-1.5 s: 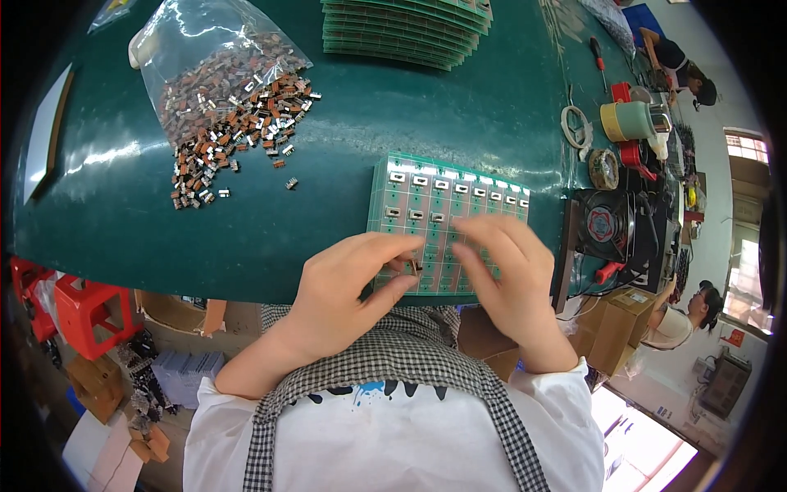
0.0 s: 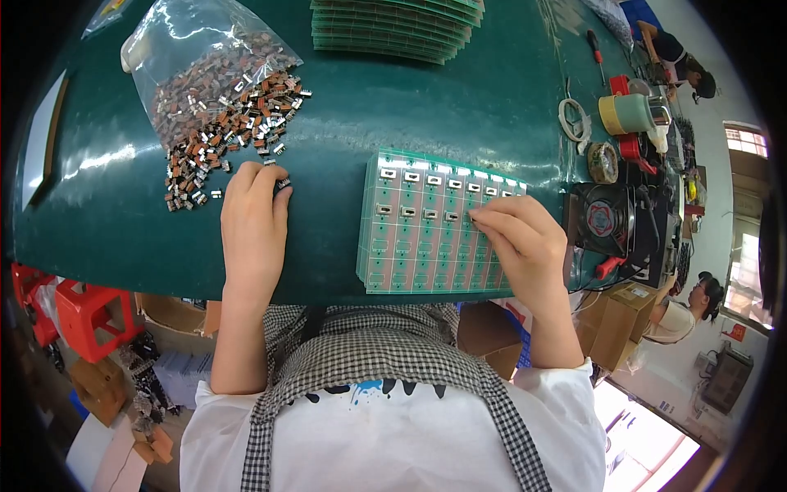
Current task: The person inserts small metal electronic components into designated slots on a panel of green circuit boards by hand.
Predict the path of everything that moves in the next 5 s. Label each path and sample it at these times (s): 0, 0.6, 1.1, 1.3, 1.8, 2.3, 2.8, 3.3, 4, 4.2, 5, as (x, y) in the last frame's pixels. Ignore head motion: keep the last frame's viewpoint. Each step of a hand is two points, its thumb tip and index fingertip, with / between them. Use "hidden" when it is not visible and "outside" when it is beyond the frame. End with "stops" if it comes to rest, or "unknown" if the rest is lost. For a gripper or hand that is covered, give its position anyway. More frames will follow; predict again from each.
small metal slide switch: (283, 184) (373, 244) (404, 263) (407, 263) (425, 279) (487, 219) stops
small metal slide switch: hidden hidden hidden hidden hidden hidden hidden (425, 276) (506, 245) (503, 218) (498, 219)
small metal slide switch: hidden hidden hidden hidden hidden hidden hidden (288, 161) (288, 161) (282, 159) (412, 287)
left hand: (282, 188)/(275, 173) (369, 252)/(377, 228) (401, 270)/(417, 241) (401, 268)/(419, 236) (418, 287)/(434, 248) (283, 166)/(274, 144) (299, 183)/(297, 157) (420, 272)/(407, 212) (344, 197)/(341, 166) (282, 165)/(279, 146) (407, 292)/(412, 277)
right hand: (482, 228)/(482, 215) (480, 227)/(478, 215) (481, 224)/(478, 212) (483, 223)/(478, 209) (444, 287)/(442, 270) (498, 222)/(499, 213) (495, 231)/(496, 211) (435, 284)/(433, 251) (504, 251)/(511, 231) (512, 224)/(514, 211) (506, 226)/(509, 218)

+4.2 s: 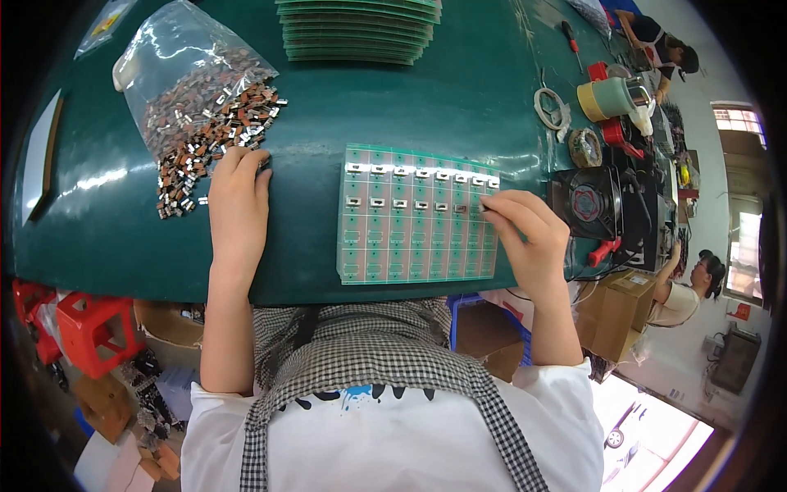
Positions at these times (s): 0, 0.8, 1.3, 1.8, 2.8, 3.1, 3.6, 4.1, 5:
small metal slide switch: (263, 165) (382, 274) (402, 286) (442, 254) (495, 210) (494, 211) (493, 211) stops
small metal slide switch: (203, 200) (203, 200) (203, 200) (203, 200) (217, 199) (223, 198) (223, 199) (291, 261) (380, 271)
left hand: (265, 171)/(262, 154) (384, 283)/(387, 267) (404, 298)/(399, 274) (426, 327)/(423, 300) (211, 209)/(203, 196) (220, 203)/(213, 194) (220, 204)/(213, 197) (295, 268)/(286, 250) (298, 221)/(281, 179)
right hand: (491, 213)/(491, 199) (486, 216)/(487, 207) (490, 222)/(486, 205) (430, 318)/(425, 303) (500, 217)/(499, 197) unknown

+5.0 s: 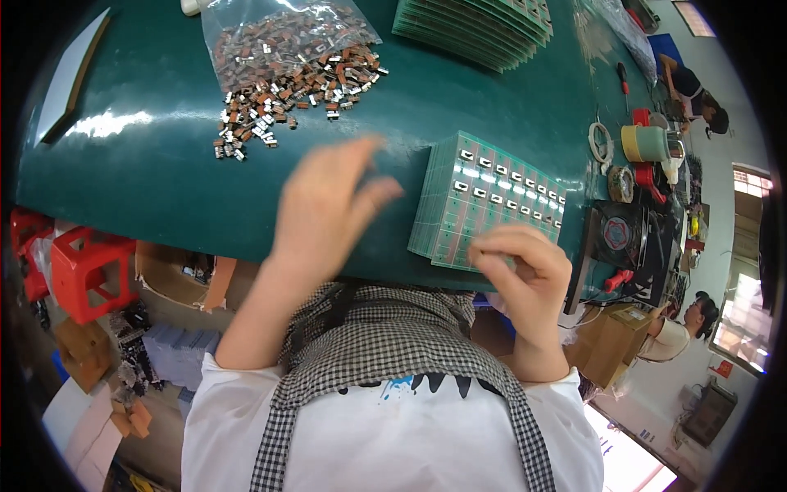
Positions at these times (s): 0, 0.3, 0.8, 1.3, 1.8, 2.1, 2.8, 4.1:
small metal slide switch: (473, 256) (457, 230) (449, 218) stops
small metal slide switch: hidden hidden (385, 201) (427, 244) (432, 246) (440, 260) (469, 224) (470, 222)
left hand: (379, 192)/(375, 145) (330, 140)/(333, 126) (379, 206)/(389, 187) (418, 255)/(432, 205) (424, 256)/(437, 201) (432, 268)/(446, 194) (317, 138)/(312, 100) (408, 207)/(411, 195)
right hand: (466, 270)/(468, 251) (465, 242)/(467, 227) (462, 230)/(464, 216) (467, 240)/(462, 213) (468, 234)/(464, 207) (449, 262)/(445, 250) (475, 232)/(479, 220) (480, 254)/(484, 228)

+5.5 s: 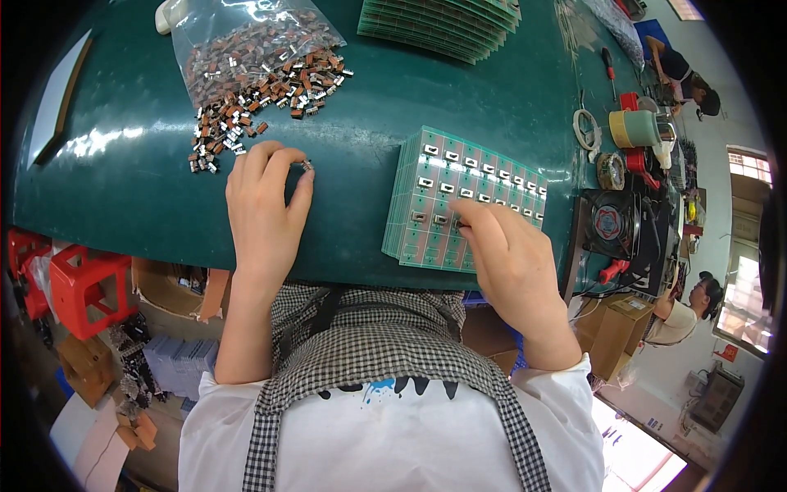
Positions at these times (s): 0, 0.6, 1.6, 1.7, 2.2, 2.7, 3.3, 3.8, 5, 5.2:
small metal slide switch: (305, 165) (424, 255) (477, 227) (475, 227) hidden hidden (479, 228) stops
small metal slide switch: (283, 161) (283, 161) (296, 173) (300, 174) (374, 215) (438, 263) (506, 234) (496, 229) stops
small metal slide switch: hidden hidden hidden hidden hidden hidden hidden hidden (279, 155) (357, 204)
left hand: (304, 173)/(296, 160) (413, 268)/(415, 244) (297, 177)/(295, 159) (301, 176)/(300, 157) (363, 223)/(380, 187) (421, 267)/(452, 230) (417, 263)/(434, 231) (388, 238)/(387, 216) (277, 165)/(276, 151) (346, 213)/(347, 181)
right hand: (469, 234)/(460, 208) (455, 250)/(455, 230) (489, 239)/(487, 226) (489, 240)/(485, 227) (449, 228)/(453, 218) (438, 271)/(439, 247) (500, 246)/(503, 229) (498, 236)/(501, 226) (518, 241)/(522, 231) (482, 259)/(485, 241)

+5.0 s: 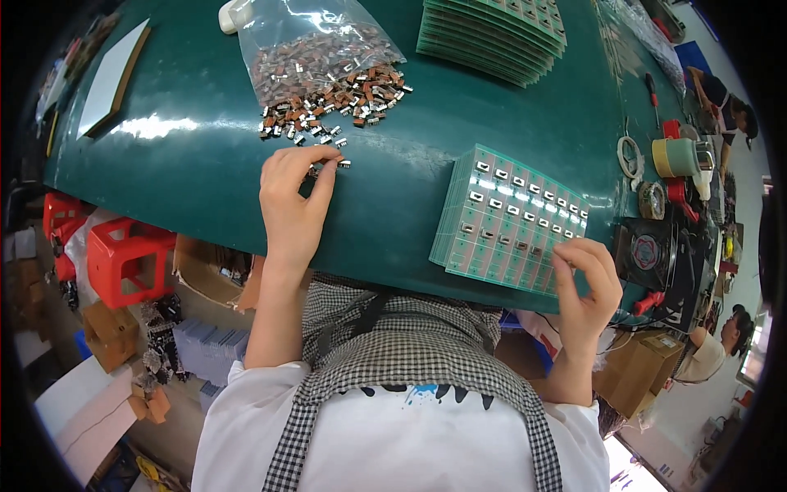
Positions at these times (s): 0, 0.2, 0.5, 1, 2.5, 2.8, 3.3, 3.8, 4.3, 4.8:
small metal slide switch: (337, 159) (409, 210) (471, 227) (551, 252) stops
small metal slide switch: hidden hidden hidden hidden (444, 257) (488, 291) (490, 311) (562, 257) (554, 255) (560, 258)
left hand: (334, 168)/(334, 155) (397, 218)/(400, 187) (464, 281)/(496, 249) (383, 199)/(376, 162) (428, 261)/(442, 238) (471, 294)/(503, 261) (477, 316)/(501, 261) (370, 198)/(363, 163) (337, 177)/(332, 167) (475, 312)/(498, 284)
right hand: (556, 260)/(560, 250) (521, 274)/(525, 256) (481, 284)/(489, 258) (545, 262)/(554, 243) (543, 271)/(551, 251) (489, 305)/(493, 280) (495, 319)/(495, 297) (561, 268)/(568, 256) (561, 266)/(565, 252) (490, 302)/(489, 276)

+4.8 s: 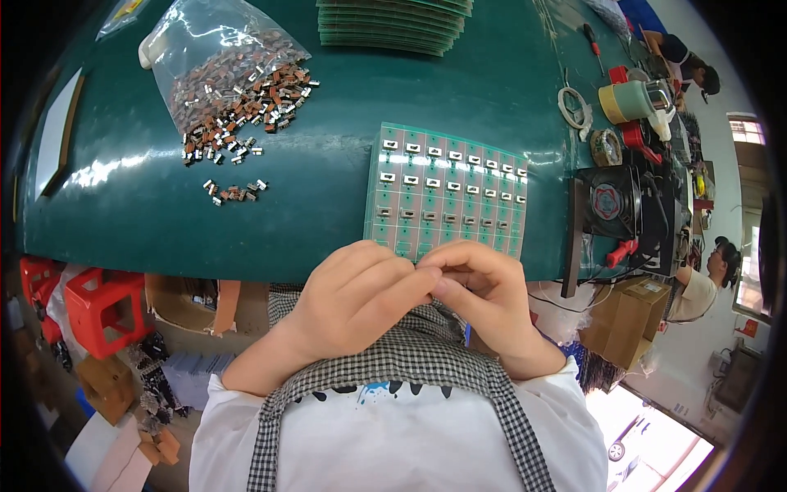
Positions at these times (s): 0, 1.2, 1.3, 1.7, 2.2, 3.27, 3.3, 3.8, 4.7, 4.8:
small metal slide switch: hidden hidden hidden (254, 187) (369, 261) (394, 246) stops
small metal slide switch: hidden hidden hidden hidden hidden (261, 191) (262, 191) (307, 206) (416, 244) (413, 244)
left hand: (417, 297)/(429, 265) (268, 188)/(259, 170) (269, 188)/(261, 172) (258, 193)/(252, 179) (360, 269)/(367, 241) (262, 196)/(255, 181) (263, 196)/(256, 181) (374, 274)/(375, 243) (341, 251)/(344, 223) (343, 250)/(347, 229)
right hand: (429, 285)/(423, 258) (522, 236)/(524, 225) (523, 236)/(524, 225) (525, 237)/(526, 225) (446, 273)/(444, 246) (405, 253)/(400, 242) (405, 253)/(400, 242) (391, 266)/(381, 237) (430, 255)/(422, 239) (424, 253)/(414, 236)

